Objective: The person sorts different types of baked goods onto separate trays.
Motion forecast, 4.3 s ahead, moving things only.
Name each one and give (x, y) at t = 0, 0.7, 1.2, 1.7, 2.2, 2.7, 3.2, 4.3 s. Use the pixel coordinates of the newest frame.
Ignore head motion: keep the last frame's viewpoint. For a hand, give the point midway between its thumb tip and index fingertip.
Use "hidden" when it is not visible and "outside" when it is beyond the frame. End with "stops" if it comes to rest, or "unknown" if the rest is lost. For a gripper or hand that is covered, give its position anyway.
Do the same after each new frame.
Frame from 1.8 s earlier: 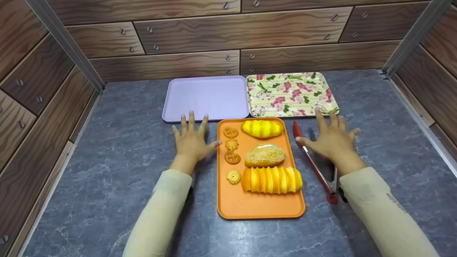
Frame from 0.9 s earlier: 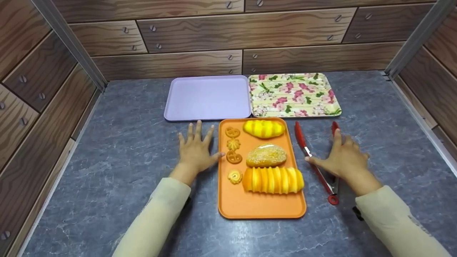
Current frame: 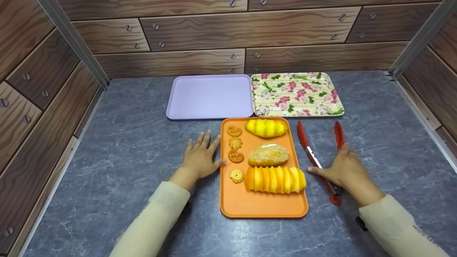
red-tipped metal tongs: (323, 161) (323, 161) (323, 161) (330, 152) (331, 138) (325, 134) (312, 132) (307, 134)
right hand: (332, 159) (331, 162) (331, 161) (336, 152) (336, 142) (329, 138) (317, 135) (314, 139)

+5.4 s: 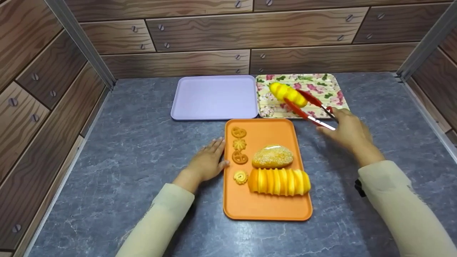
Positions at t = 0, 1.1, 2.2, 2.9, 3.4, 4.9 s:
red-tipped metal tongs: (323, 116) (339, 111) (342, 117) (344, 118) (349, 115) (331, 130)
small yellow striped bread roll: (288, 94) (320, 86) (326, 96) stops
right hand: (327, 122) (346, 118) (346, 125) (347, 127) (352, 122) (338, 135)

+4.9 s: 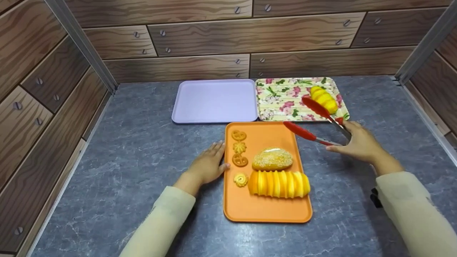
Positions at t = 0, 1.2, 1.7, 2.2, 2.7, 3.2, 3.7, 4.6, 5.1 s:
red-tipped metal tongs: (330, 133) (318, 154) (314, 157) (313, 159) (313, 159) (312, 157) (310, 142) (315, 116) (320, 106)
oval sesame bun: (272, 159) (272, 159) (272, 159) (273, 159) (273, 159) (271, 156) (268, 136) (277, 97) (289, 85)
right hand: (337, 137) (325, 156) (322, 158) (322, 161) (322, 162) (321, 159) (319, 146) (322, 123) (326, 115)

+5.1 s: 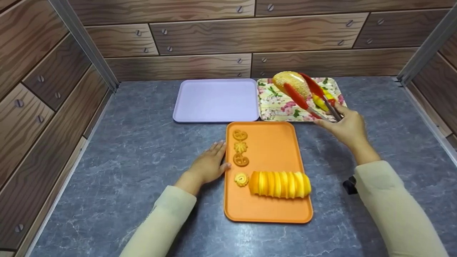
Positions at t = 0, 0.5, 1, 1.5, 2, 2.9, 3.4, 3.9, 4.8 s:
red-tipped metal tongs: (321, 106) (323, 106) (325, 112) (326, 116) (325, 120) (328, 119) (329, 117) (331, 116) (324, 133)
oval sesame bun: (291, 85) (300, 85) (305, 95) (306, 100) (306, 103) stops
right hand: (328, 116) (330, 115) (331, 120) (330, 126) (330, 129) (334, 129) (337, 124) (337, 123) (329, 138)

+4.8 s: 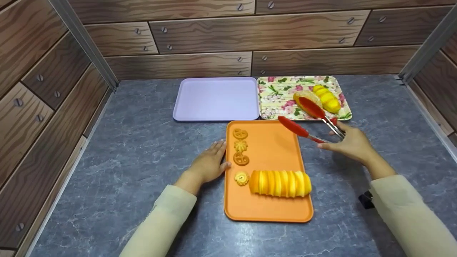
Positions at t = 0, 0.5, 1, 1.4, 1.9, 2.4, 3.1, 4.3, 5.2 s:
red-tipped metal tongs: (325, 131) (321, 146) (318, 158) (316, 169) (314, 179) (314, 181) (313, 178) (306, 132) (304, 111)
long ridged orange-yellow loaf: (280, 183) (280, 183) (280, 183) (280, 183) (280, 183) (281, 182) (279, 180) (272, 120) (282, 91)
right hand: (330, 136) (327, 149) (326, 161) (326, 170) (322, 181) (323, 182) (322, 180) (314, 136) (314, 117)

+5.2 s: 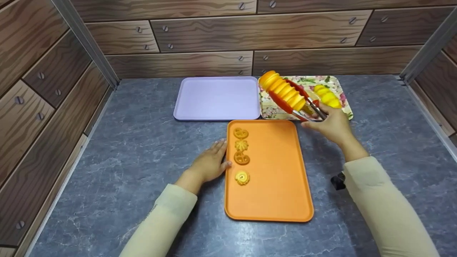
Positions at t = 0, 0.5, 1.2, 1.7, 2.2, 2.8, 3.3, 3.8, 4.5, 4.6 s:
red-tipped metal tongs: (305, 111) (302, 113) (299, 114) (299, 116) (299, 115) (299, 110) (301, 108) (299, 114) (289, 126) (287, 127)
long ridged orange-yellow loaf: (283, 91) (282, 94) (282, 99) (283, 100) stops
right hand: (315, 117) (307, 123) (304, 124) (305, 122) (305, 127) (309, 117) (309, 114) (307, 120) (295, 131) (293, 134)

